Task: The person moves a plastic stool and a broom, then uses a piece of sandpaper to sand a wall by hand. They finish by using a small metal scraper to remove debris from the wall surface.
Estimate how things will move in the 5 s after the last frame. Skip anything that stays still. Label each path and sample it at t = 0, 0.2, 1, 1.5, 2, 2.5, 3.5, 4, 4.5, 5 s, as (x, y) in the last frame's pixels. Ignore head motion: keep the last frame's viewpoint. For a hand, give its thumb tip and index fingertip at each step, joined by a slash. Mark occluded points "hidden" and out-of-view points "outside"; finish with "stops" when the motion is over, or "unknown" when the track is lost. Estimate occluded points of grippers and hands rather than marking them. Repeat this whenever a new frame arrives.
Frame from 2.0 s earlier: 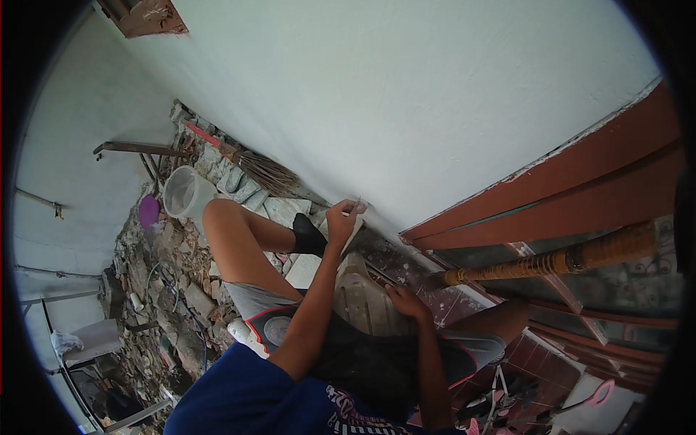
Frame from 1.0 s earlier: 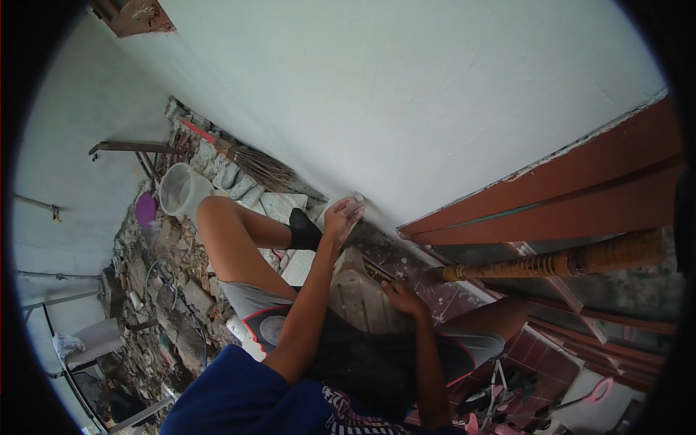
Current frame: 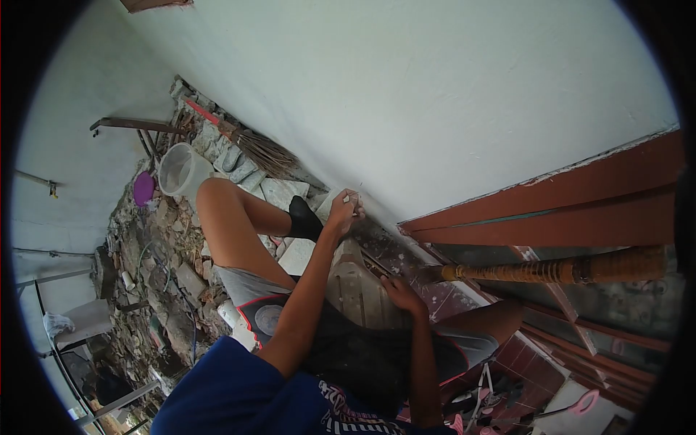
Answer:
folded piece of sandpaper: (352, 201) (354, 198) (356, 191) (352, 190) (355, 194) (355, 193) (351, 198) (355, 190) (364, 193) (363, 190)

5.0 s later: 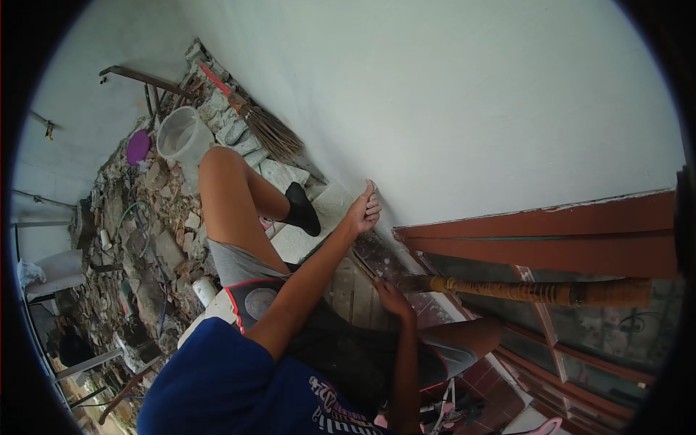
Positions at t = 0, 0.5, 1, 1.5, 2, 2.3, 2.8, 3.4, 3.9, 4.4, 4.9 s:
folded piece of sandpaper: (371, 188) (359, 171) (361, 174) (358, 174) (355, 169) (353, 170) (358, 170) (365, 177) (357, 170) (355, 170) (362, 175)
left hand: (368, 179)/(367, 199) (351, 164)/(358, 183) (352, 164)/(360, 183) (353, 164)/(359, 185) (349, 160)/(357, 179) (349, 164)/(357, 182) (353, 163)/(361, 182) (361, 169)/(366, 190) (353, 163)/(358, 185) (349, 161)/(354, 182) (360, 165)/(361, 187)

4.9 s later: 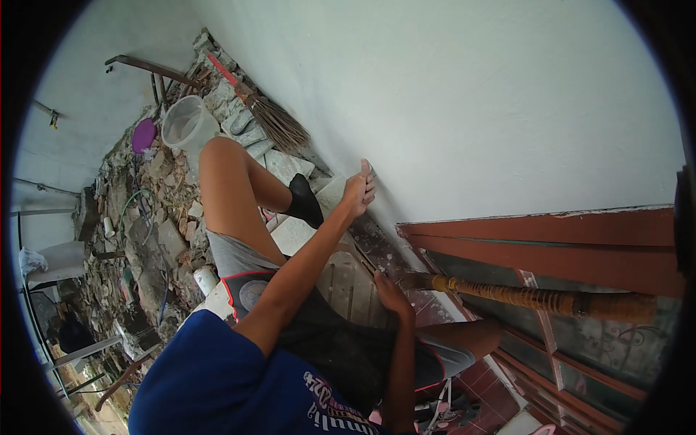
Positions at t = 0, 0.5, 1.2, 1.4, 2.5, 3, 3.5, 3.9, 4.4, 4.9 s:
folded piece of sandpaper: (367, 169) (376, 179) (361, 164) (370, 174) (369, 168) (362, 162) (364, 158) (369, 172) (362, 172) (359, 165)
right hand: (378, 272)/(375, 280) (376, 272)/(374, 279) (379, 273)/(376, 279) (377, 271)/(374, 279) (379, 273)/(375, 280) (515, 367)/(508, 357) (500, 368)/(494, 362) (497, 372)/(492, 366) (500, 374)/(494, 368) (487, 347)/(477, 343)

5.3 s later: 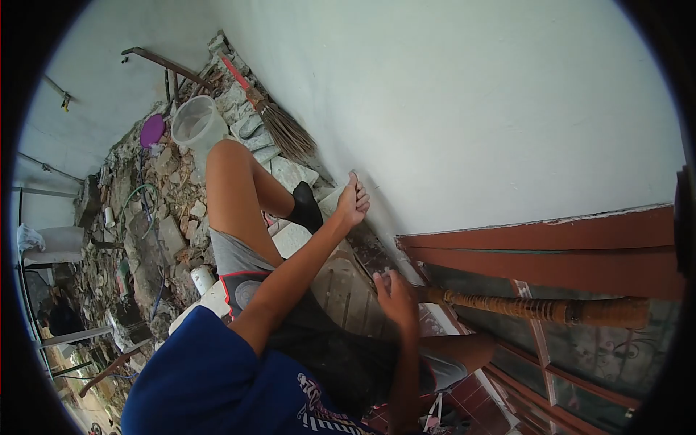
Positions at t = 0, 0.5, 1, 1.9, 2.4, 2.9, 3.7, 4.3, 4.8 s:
folded piece of sandpaper: (355, 179) (402, 184) (410, 164) (412, 172) (422, 181) (428, 190) (418, 177) (442, 203) (430, 191)
left hand: (355, 173)/(362, 190) (416, 180)/(407, 206) (426, 163)/(414, 191) (418, 160)/(415, 189) (432, 175)/(424, 203) (438, 179)/(429, 206) (429, 173)/(427, 198) (452, 194)/(442, 214) (441, 183)/(434, 208)
right hand: (377, 279)/(386, 277) (362, 279)/(366, 279) stops

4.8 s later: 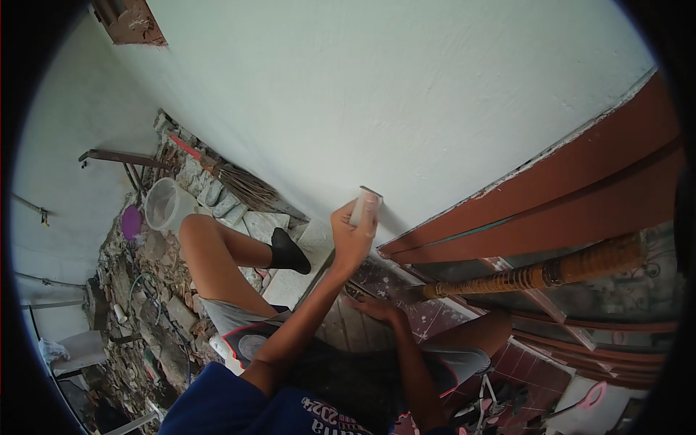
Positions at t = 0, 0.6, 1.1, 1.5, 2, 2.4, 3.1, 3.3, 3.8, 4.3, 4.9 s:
folded piece of sandpaper: (364, 207) (401, 206) (398, 195) (422, 209) (413, 206) (402, 195) (408, 198) (395, 181) (398, 195) (400, 185) (417, 190)
left hand: (370, 196)/(376, 220) (407, 187)/(411, 211) (414, 185)/(417, 214) (420, 185)/(422, 214) (411, 183)/(413, 211) (408, 178)/(409, 206) (412, 181)/(402, 200) (414, 178)/(399, 192) (412, 186)/(400, 188) (417, 181)/(409, 186) (427, 185)/(417, 187)

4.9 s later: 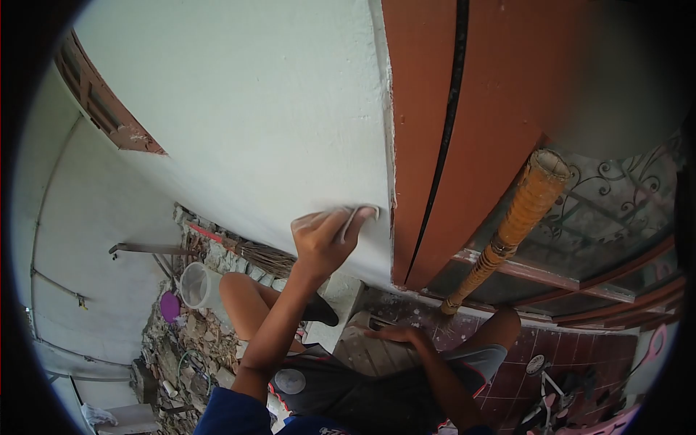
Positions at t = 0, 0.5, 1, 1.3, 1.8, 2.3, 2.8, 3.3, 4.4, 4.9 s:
folded piece of sandpaper: (357, 219) (353, 212) (363, 223) (368, 264) (368, 288) (374, 310) (373, 305) (373, 301) (354, 280) (337, 267)
left hand: (364, 212)/(356, 216) (365, 199)/(351, 218) (367, 211)/(355, 226) (372, 264)/(365, 264) (360, 286)/(360, 281) (365, 309)/(363, 309) (364, 300)/(359, 299) (368, 295)/(367, 294) (358, 278)/(359, 281) (341, 268)/(340, 266)
right hand: (368, 334)/(376, 334) (367, 335)/(375, 333) (367, 335)/(378, 331) (369, 334)/(378, 333) (371, 329)/(380, 333) (373, 311)/(371, 308) (376, 308)/(378, 309) (372, 310)/(372, 310) (365, 328)/(376, 328) (363, 331)/(374, 331)

